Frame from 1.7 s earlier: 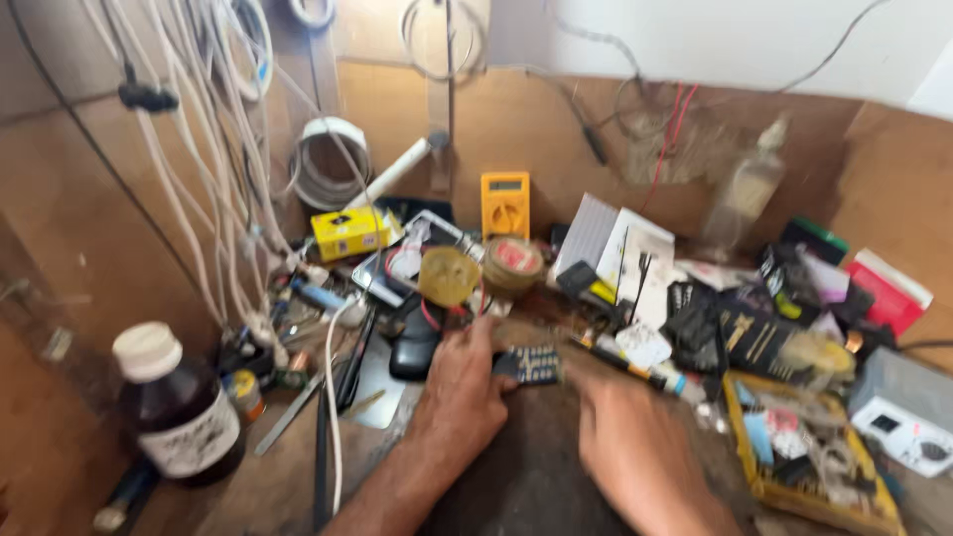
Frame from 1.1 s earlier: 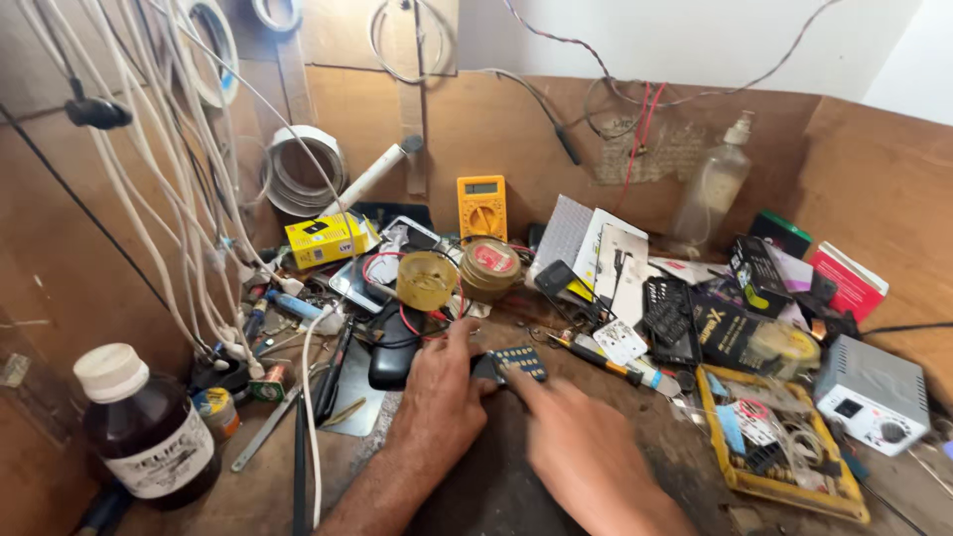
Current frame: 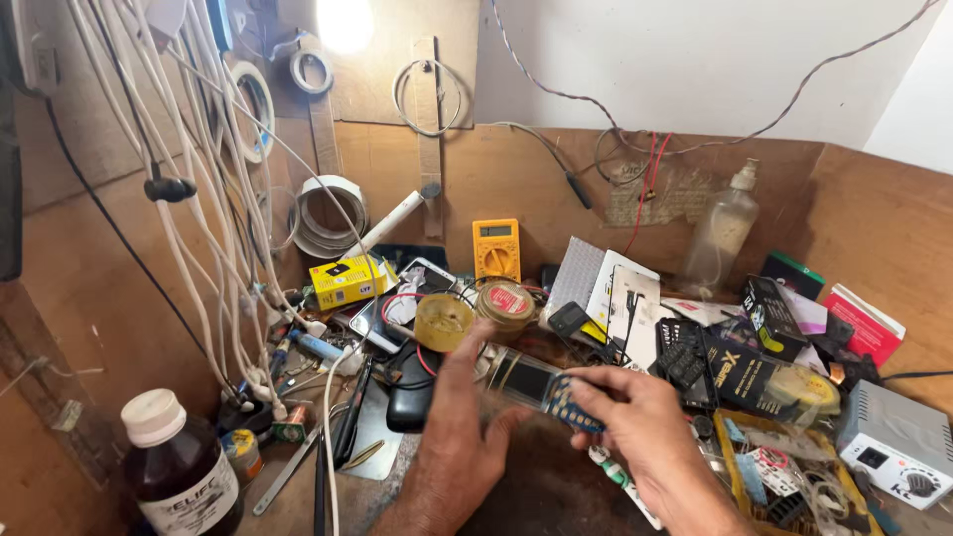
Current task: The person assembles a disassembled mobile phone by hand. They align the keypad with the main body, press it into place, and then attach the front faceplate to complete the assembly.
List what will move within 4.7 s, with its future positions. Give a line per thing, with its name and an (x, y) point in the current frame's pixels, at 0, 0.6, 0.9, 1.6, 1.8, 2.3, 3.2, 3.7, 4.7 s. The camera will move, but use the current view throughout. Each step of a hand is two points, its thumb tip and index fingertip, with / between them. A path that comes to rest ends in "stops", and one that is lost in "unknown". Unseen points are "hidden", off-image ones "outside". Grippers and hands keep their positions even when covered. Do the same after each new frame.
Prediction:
phone circuit board with screen: (546, 389) (498, 402) (494, 406) (493, 389) stops
white keypad membrane: (630, 386) (630, 386) (629, 378) (504, 414) stops
tan rubber band: (503, 369) (480, 364) (468, 370) (470, 352) (475, 355) stops
left hand: (514, 414)/(480, 332) (486, 388)/(494, 382) (475, 390)/(483, 380) (486, 405)/(495, 379) (484, 412)/(496, 370) (489, 419)/(495, 367) (496, 414)/(496, 370) stops
right hand: (575, 386)/(563, 382) (634, 369)/(658, 352) (631, 376)/(649, 358) (526, 406)/(527, 409) (524, 406)/(527, 408) stops

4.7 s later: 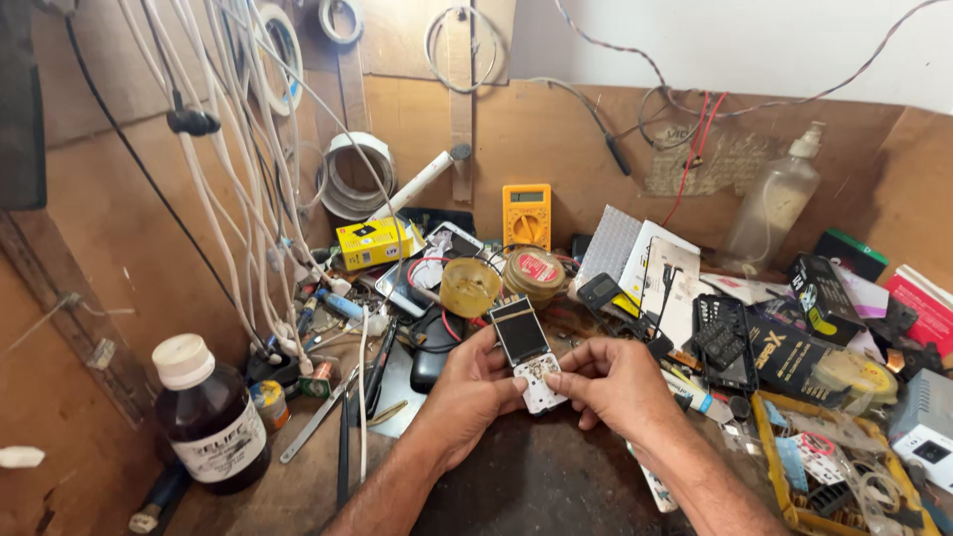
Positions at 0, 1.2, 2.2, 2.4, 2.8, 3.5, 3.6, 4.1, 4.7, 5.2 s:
tan rubber band: (515, 316) (531, 302) (533, 310) stops
left hand: (530, 383)/(533, 332) (537, 370)/(550, 367) (538, 366)/(547, 374) (537, 365)/(544, 374) (539, 365)/(550, 370) (540, 373)/(553, 369) stops
right hand: (551, 378)/(558, 376) (563, 369)/(562, 370) (559, 367)/(559, 366) (579, 381)/(582, 375) (582, 371)/(582, 368) (564, 369)/(560, 373) stops

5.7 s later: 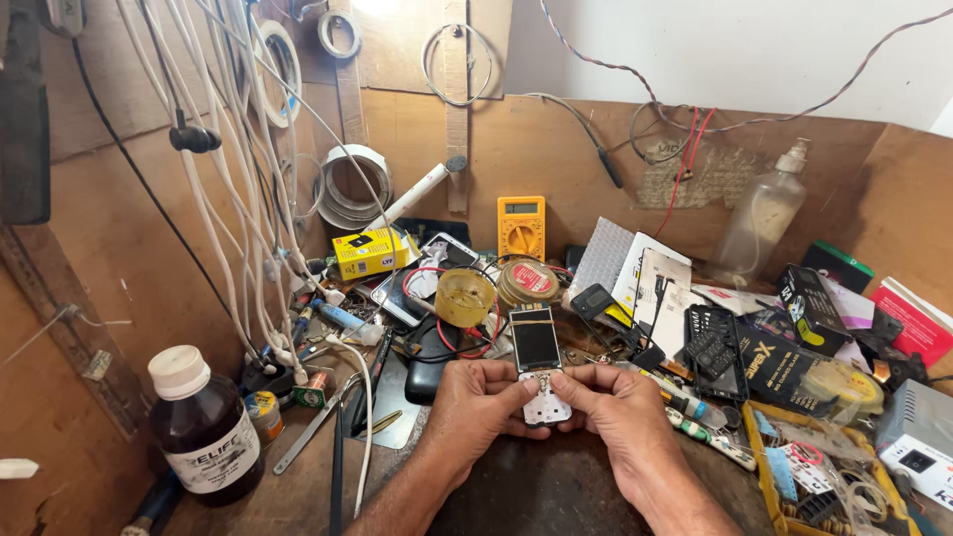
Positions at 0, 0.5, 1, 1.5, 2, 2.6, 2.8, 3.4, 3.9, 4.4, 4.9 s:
phone circuit board with screen: (539, 368) (539, 367) (541, 369) (545, 369) (539, 380) (544, 391) stops
white keypad membrane: (545, 399) (544, 398) (545, 400) (548, 403) (540, 415) (544, 426) stops
tan rubber band: (532, 323) (532, 322) (534, 322) (541, 322) (537, 335) (541, 343) (541, 342) (546, 344) (549, 348) (540, 344) (555, 342)
left hand: (536, 380)/(542, 388) (535, 379)/(544, 386) (535, 384)/(540, 385) (541, 381)/(540, 366) (541, 388)/(537, 381) (546, 400)/(543, 387) (546, 401)/(544, 391) (547, 400)/(543, 389) (547, 403)/(543, 389) (546, 403)/(541, 391) (548, 401)/(547, 385)
right hand: (559, 379)/(554, 384) (552, 379)/(553, 383) (555, 382)/(555, 385) (563, 387)/(562, 388) (572, 363)/(579, 362) (555, 349)/(562, 341) (557, 346)/(563, 341) (565, 345)/(572, 339) (566, 336)/(569, 336) (550, 342)/(558, 342) (574, 326)/(577, 333)

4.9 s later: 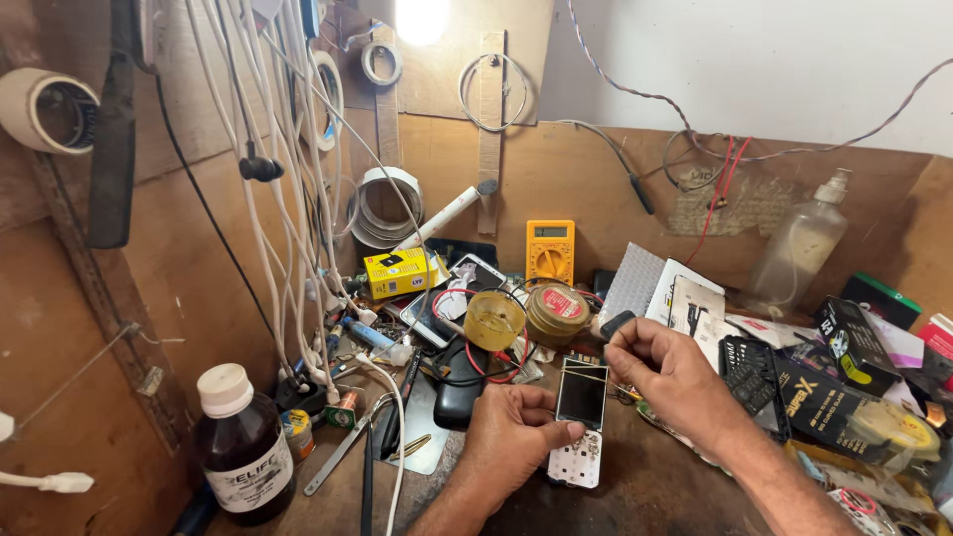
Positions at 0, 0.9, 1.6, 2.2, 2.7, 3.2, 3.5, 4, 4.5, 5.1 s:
phone circuit board with screen: (578, 423) (576, 417) (576, 420) (576, 422) (568, 403) (588, 399) stops
white keypad membrane: (575, 459) (575, 452) (574, 455) (574, 458) (572, 438) (591, 433) stops
left hand: (580, 432)/(579, 415) (578, 425)/(577, 411) (579, 429)/(575, 413) (579, 433)/(577, 420) (570, 409)/(566, 404) (583, 418)/(582, 416) stops
right hand: (607, 355)/(609, 363) (619, 354)/(621, 367) (617, 364)/(619, 364) (610, 351)/(610, 349) (583, 420)/(578, 424) (608, 416)/(600, 416) (604, 417)/(596, 416) (602, 416)/(595, 419) stops

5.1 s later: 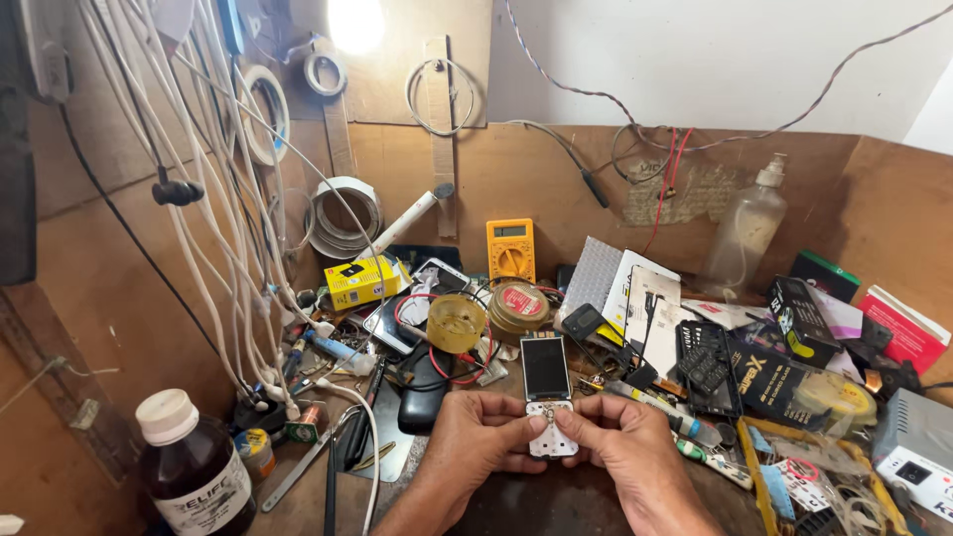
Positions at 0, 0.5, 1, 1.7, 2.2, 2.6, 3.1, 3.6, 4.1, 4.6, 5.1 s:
phone circuit board with screen: (548, 396) (545, 396) (554, 425) (560, 425) (560, 423) (611, 406) (598, 403) (579, 416) (573, 408) (521, 413) (519, 418)
white keypad membrane: (552, 429) (549, 429) (564, 455) (566, 452) (568, 453) (617, 436) (610, 433) (593, 445) (587, 434) (534, 437) (532, 441)
black phone housing frame: (594, 331) (594, 331) (594, 331) (605, 324) (614, 318) (554, 387) (541, 434) (528, 434) (528, 434) (513, 436) (509, 438)
left hand: (541, 419)/(539, 418) (540, 426)/(541, 426) (540, 355)/(525, 352) (602, 342)/(625, 328) (574, 281)/(582, 279) (502, 386)/(499, 373) (508, 421)/(514, 376) (538, 371)/(540, 382) (469, 367)/(476, 373) (467, 407)/(473, 404) (481, 414)/(477, 411)
right hand: (561, 413)/(557, 417) (562, 417)/(558, 418) (567, 437)/(574, 440) (571, 432)/(576, 439) (572, 432)/(577, 440) (630, 418)/(629, 423) (627, 416)/(623, 416) (607, 424)/(603, 423) (598, 415)/(599, 416) (537, 415)/(546, 417) (532, 420)/(542, 422)

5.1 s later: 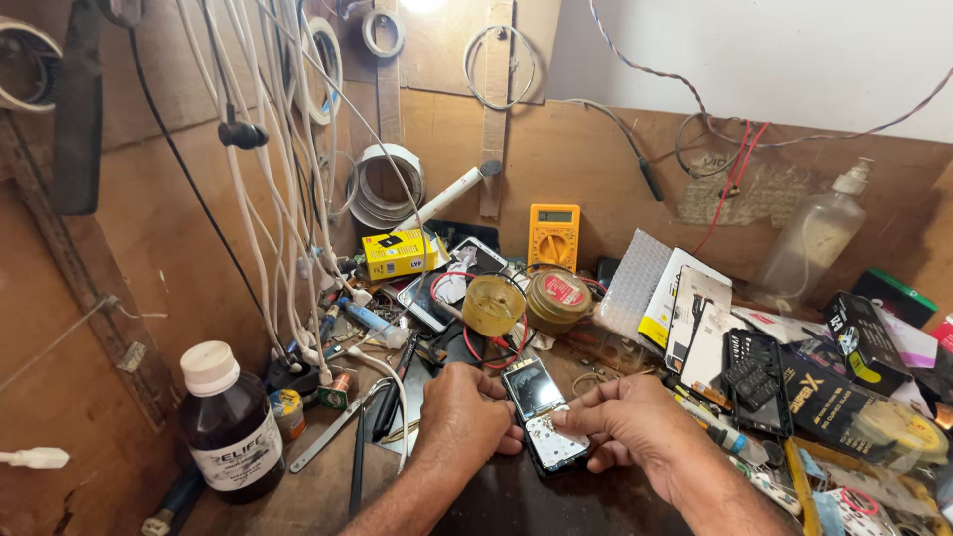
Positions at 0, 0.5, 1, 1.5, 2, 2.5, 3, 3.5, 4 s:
phone circuit board with screen: (545, 412) (542, 418) (542, 412) (558, 398) (548, 388) (547, 387) (544, 389) (581, 417) (586, 427)
white keypad membrane: (557, 438) (554, 443) (551, 438) hidden hidden hidden hidden (571, 442) (579, 462)
black phone housing frame: (542, 432) (543, 433) (544, 425) (577, 403) (587, 393) (586, 393) (576, 394) (610, 421) (608, 427)
left hand: (506, 405)/(502, 400) (515, 407)/(504, 410) (517, 399)/(505, 394) (571, 428)/(528, 366) (563, 418)/(562, 372) (562, 421)/(552, 369) (555, 419)/(544, 374) (601, 444)/(547, 339) (583, 445)/(583, 441)
right hand: (559, 416)/(568, 419) (550, 427)/(568, 428) (557, 423)/(566, 427) (599, 413)/(596, 416) (606, 410)/(602, 415) (606, 411)/(601, 412) (604, 409)/(599, 414) (601, 387)/(597, 390) (604, 382)/(595, 380)

